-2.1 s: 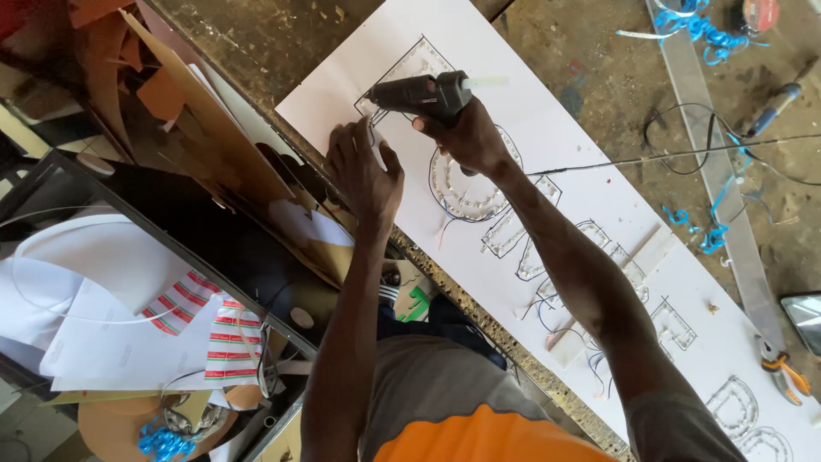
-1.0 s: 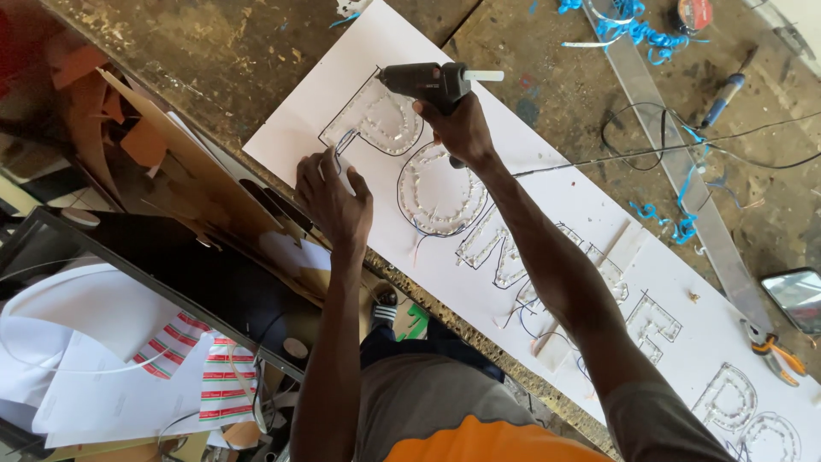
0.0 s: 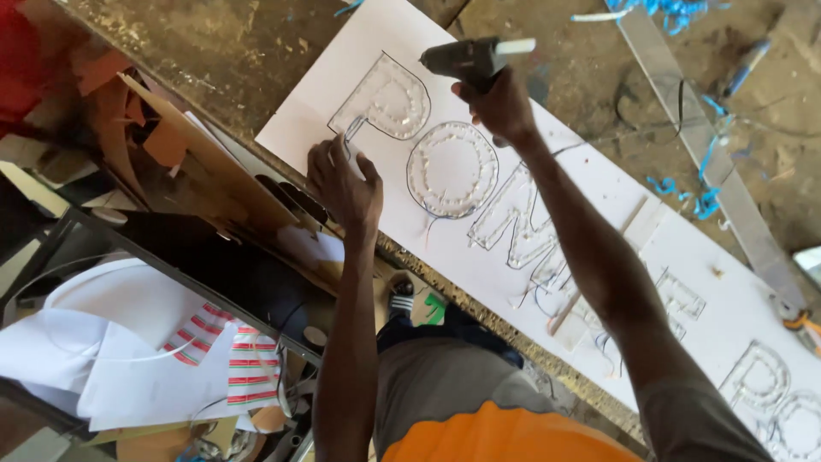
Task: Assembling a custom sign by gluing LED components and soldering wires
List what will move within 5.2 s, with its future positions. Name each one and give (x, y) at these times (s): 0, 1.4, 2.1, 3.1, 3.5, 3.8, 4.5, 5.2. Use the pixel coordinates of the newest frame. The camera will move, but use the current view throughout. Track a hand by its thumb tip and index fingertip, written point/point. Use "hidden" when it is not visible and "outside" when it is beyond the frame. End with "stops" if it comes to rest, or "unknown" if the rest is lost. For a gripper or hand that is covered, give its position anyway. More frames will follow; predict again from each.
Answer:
black hot glue gun with cord: (467, 60) (449, 132) (506, 187) outside (808, 401) (757, 388) outside outside
left hand: (361, 159)/(343, 136) (361, 163)/(344, 142) (363, 165)/(348, 147) (388, 229)/(392, 217) (409, 247)/(410, 239) (407, 268)/(409, 260) (589, 433)/(602, 409) outside
right hand: (455, 88)/(466, 101) (435, 157)/(449, 147) (498, 210)/(500, 183) outside (779, 404)/(788, 375) (726, 400)/(745, 372) outside/(787, 454) outside

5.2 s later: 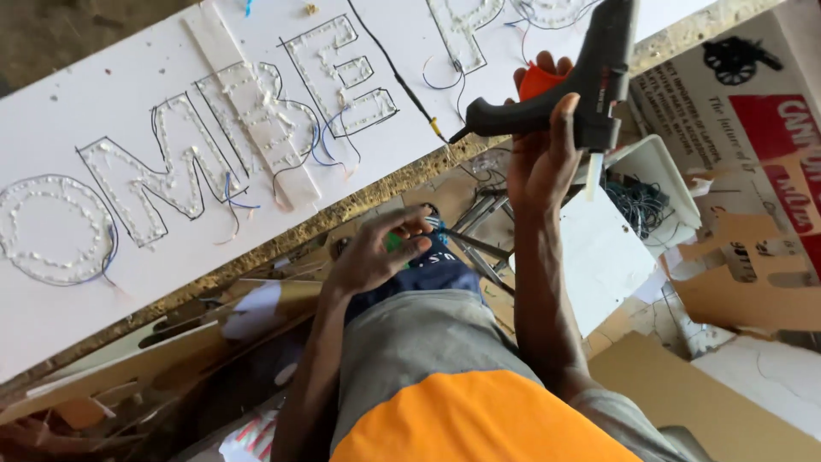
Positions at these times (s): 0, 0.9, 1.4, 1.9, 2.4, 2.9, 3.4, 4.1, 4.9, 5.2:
black hot glue gun with cord: (590, 83) outside outside outside outside outside outside outside outside outside
left hand: (434, 245)/(434, 225) outside outside outside outside outside outside outside outside outside
right hand: (581, 93)/(565, 72) outside outside outside outside outside outside outside outside outside

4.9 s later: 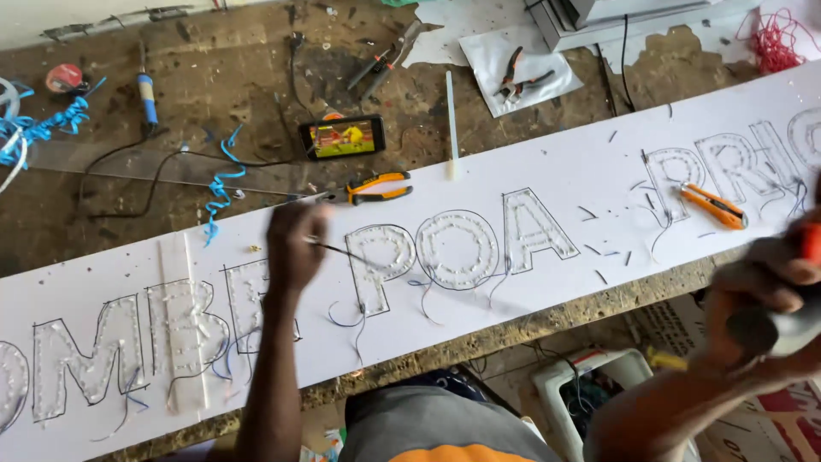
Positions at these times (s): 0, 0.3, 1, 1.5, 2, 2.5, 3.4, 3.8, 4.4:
black hot glue gun with cord: (789, 302) (812, 324) outside outside outside (790, 189) (749, 149) (631, 116) (544, 142)
orange utility knife: (713, 205) (713, 205) (713, 205) (713, 205) (713, 205) (703, 201) (525, 139) (493, 119) (493, 119)
left hand: (320, 218)/(324, 209) (280, 169)/(285, 161) (620, 129)/(617, 132) (802, 77)/(794, 75) (789, 150)/outside (693, 199)/(718, 176) (534, 146)/(545, 124) (487, 157)/(480, 144) (442, 289)/(431, 284)
right hand: outside (811, 319)/(802, 326) outside outside outside (798, 198)/(757, 196) (760, 168)/(724, 158) (639, 117)/(612, 123) (545, 156)/(538, 143)

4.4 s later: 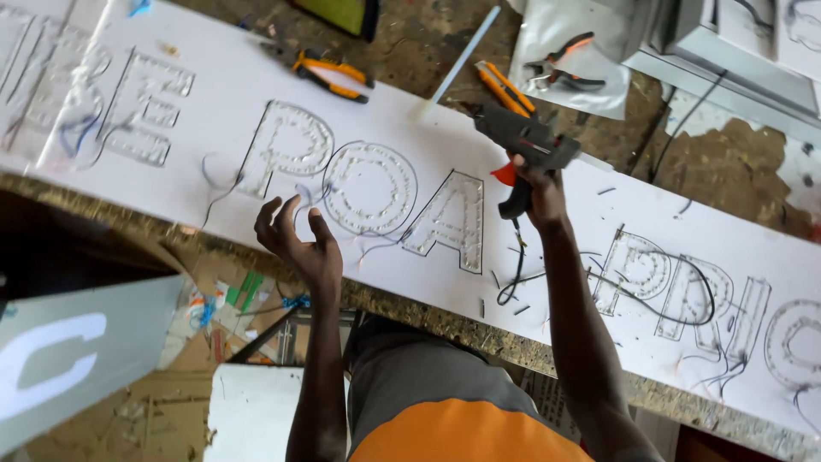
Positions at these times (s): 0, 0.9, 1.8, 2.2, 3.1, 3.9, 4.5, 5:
black hot glue gun with cord: (523, 144) (334, 154) (252, 159) (252, 149) (133, 99) outside outside outside
long white sign board with LED letters: (462, 225) (462, 225) (462, 225) (300, 169) (20, 77) outside outside outside
left hand: (311, 211)/(299, 197) (153, 219)/(115, 233) (93, 188)/(94, 189) (79, 139)/(38, 137) outside outside outside outside
right hand: (512, 158)/(520, 142) (329, 175)/(339, 149) (242, 173)/(259, 155) (235, 159)/(261, 145) (110, 108)/(148, 99) outside/(17, 51) outside outside

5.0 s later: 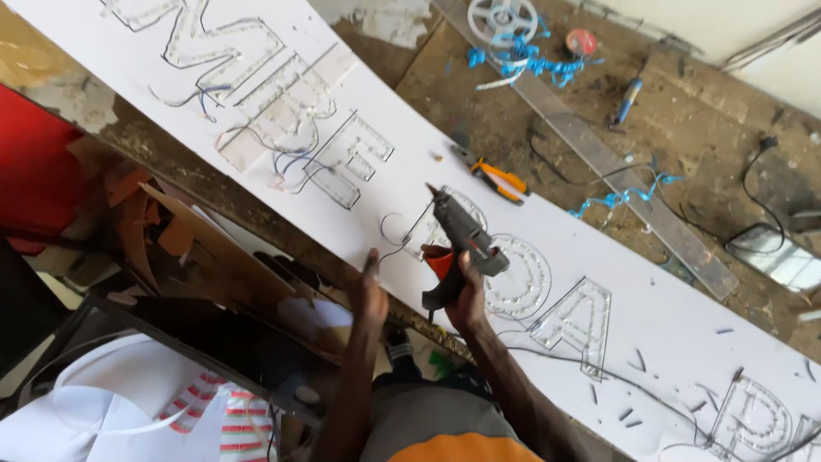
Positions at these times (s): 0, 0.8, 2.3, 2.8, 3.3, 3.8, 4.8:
black hot glue gun with cord: (462, 237) (508, 273) (510, 267) (501, 262) (522, 267) (522, 280) (615, 327)
long white sign board with LED letters: (500, 276) (481, 246) (472, 237) (472, 237) (479, 248) (470, 234) (518, 257)
orange and black combination pliers: (491, 176) (491, 176) (423, 103) (462, 71) stops
left hand: (385, 249)/(365, 249) (263, 144)/(227, 154) (459, 114)/(429, 100) (360, 244)/(327, 237) (393, 226)/(381, 223) (258, 148)/(229, 156) (377, 229)/(337, 227)
right hand: (460, 251)/(455, 239) (500, 283)/(498, 270) (509, 278)/(498, 264) (502, 273)/(491, 261) (525, 282)/(503, 263) (521, 299)/(511, 277) (620, 341)/(598, 309)

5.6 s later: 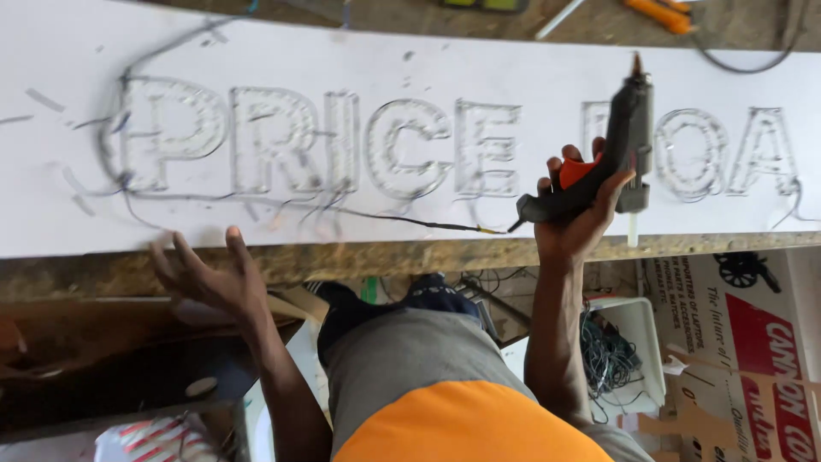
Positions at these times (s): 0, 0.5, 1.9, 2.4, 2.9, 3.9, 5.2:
black hot glue gun with cord: (618, 151) outside outside outside outside outside outside
left hand: (231, 230)/(175, 236) (442, 111)/(441, 111) (809, 103)/(818, 101) outside (791, 149)/(801, 149) (812, 148)/outside outside
right hand: (627, 177)/(594, 141) outside outside outside outside outside outside

